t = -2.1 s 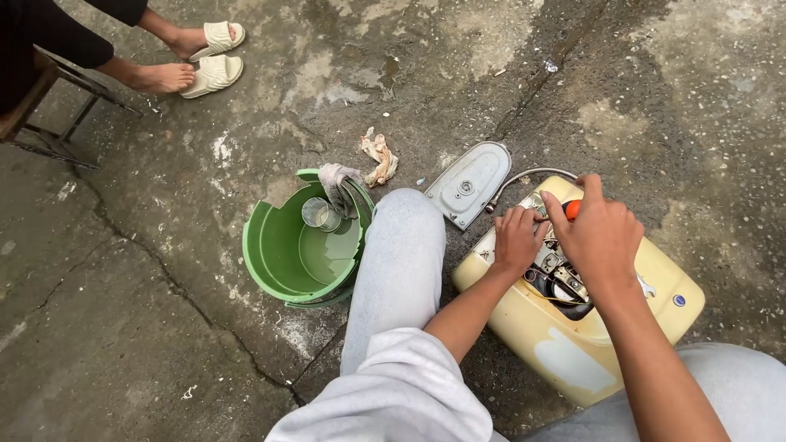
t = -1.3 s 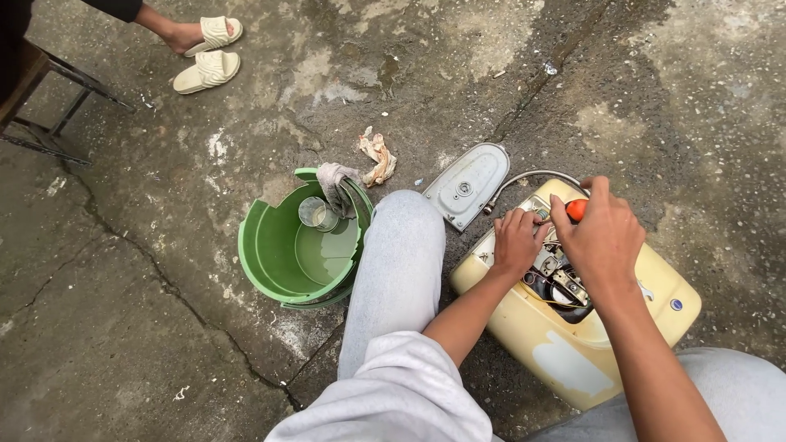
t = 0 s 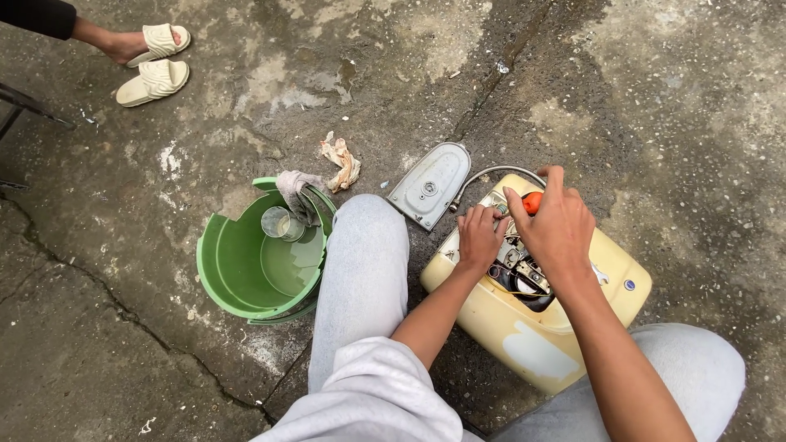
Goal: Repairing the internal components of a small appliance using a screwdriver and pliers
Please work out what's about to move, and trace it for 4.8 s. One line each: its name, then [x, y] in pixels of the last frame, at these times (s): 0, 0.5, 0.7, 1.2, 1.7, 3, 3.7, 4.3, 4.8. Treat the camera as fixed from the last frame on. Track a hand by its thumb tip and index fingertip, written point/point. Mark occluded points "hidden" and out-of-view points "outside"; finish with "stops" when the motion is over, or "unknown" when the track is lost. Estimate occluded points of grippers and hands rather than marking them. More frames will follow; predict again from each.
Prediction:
orange and dark blue screwdriver: [529, 204] [527, 204] [524, 210] [532, 206] [538, 199] [546, 189] [541, 190] stops
right hand: [508, 192]/[542, 175] [503, 193]/[535, 201] [517, 217]/[524, 181] [527, 201]/[542, 178] [525, 200]/[554, 159] [521, 175]/[559, 151] [531, 198]/[545, 163] [535, 192]/[554, 165] [530, 191]/[543, 167]

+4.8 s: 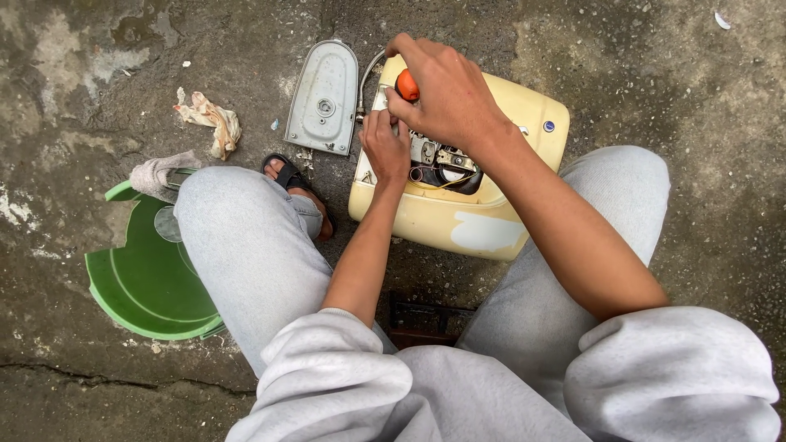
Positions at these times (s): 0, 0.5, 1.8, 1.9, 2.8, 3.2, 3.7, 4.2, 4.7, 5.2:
orange and dark blue screwdriver: [407, 88] [407, 76] [418, 77] stops
left hand: [400, 122]/[399, 120] [403, 117]/[400, 112] [380, 116]/[355, 100] [369, 113]/[336, 101] [402, 124]/[399, 117] [407, 118]/[402, 111] stops
right hand: [396, 91]/[397, 54] [391, 81]/[404, 44] [405, 82]/[420, 53] [407, 82]/[420, 55] [409, 96]/[412, 60] [408, 83]/[418, 53] [411, 85]/[419, 52] [407, 81]/[421, 36] [410, 79]/[424, 59] [416, 82]/[416, 51]

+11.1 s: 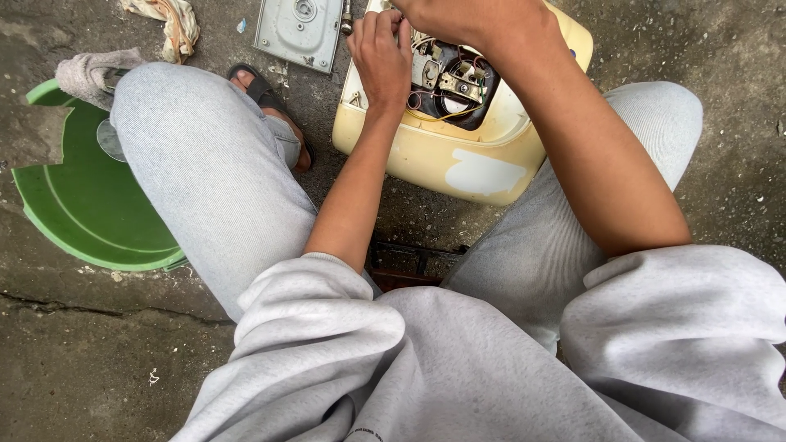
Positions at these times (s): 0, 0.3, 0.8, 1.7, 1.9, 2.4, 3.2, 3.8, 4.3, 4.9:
orange and dark blue screwdriver: hidden hidden outside [430, 0] outside outside outside outside outside outside
left hand: [406, 20]/[400, 17] [411, 33]/[403, 28] [409, 52]/[407, 51] [410, 62]/[406, 56] [409, 59]/[407, 53] [408, 52]/[407, 46] [411, 42]/[406, 37] stops

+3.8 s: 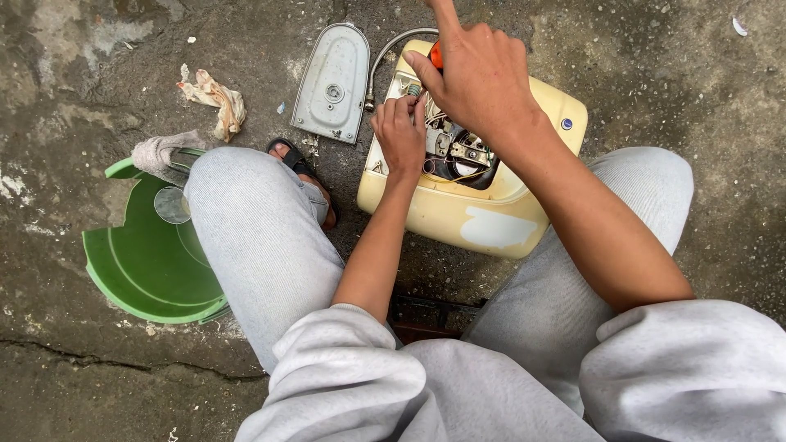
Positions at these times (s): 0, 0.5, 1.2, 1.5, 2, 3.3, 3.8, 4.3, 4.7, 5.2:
right hand: [416, 48]/outside [418, 45]/[438, 10] [421, 67]/[432, 22] [439, 67]/[442, 32] [432, 69]/[435, 15] [423, 66]/outside [390, 62]/outside [417, 34]/[441, 2] [393, 45]/[445, 6] [417, 55]/[439, 8]

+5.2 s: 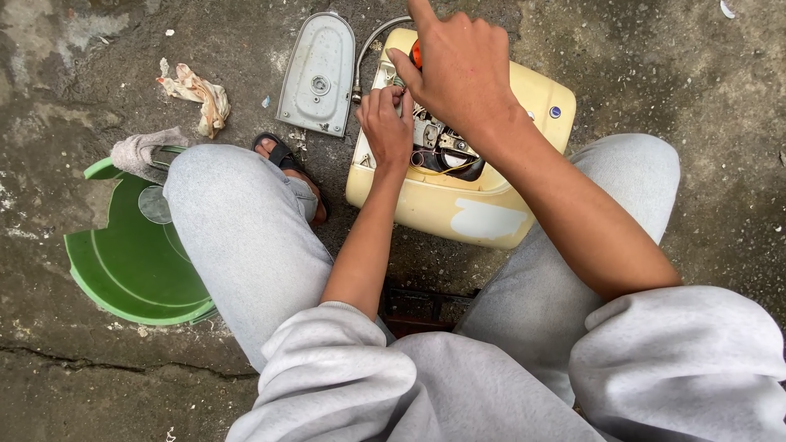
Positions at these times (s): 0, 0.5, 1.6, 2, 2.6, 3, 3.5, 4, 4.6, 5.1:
orange and dark blue screwdriver: [416, 55] [421, 47] [458, 43] [500, 34] [552, 18] [545, 22] [541, 20] [451, 46] [420, 51] [418, 55]
left hand: [407, 93]/[403, 92] [409, 93]/[404, 91] [409, 88]/[406, 87] [315, 93]/[320, 96] [326, 148]/[326, 145] [326, 137]/[326, 136] [322, 134]/[319, 133] [301, 15]/[311, 6] [367, 127]/[375, 124] [406, 103]/[392, 92]
right hand: [402, 46]/outside [410, 55]/[408, 10] [477, 31]/[488, 36] [527, 3]/[539, 10] outside outside outside [454, 29]/outside [414, 48]/[417, 16] [412, 47]/[416, 16]

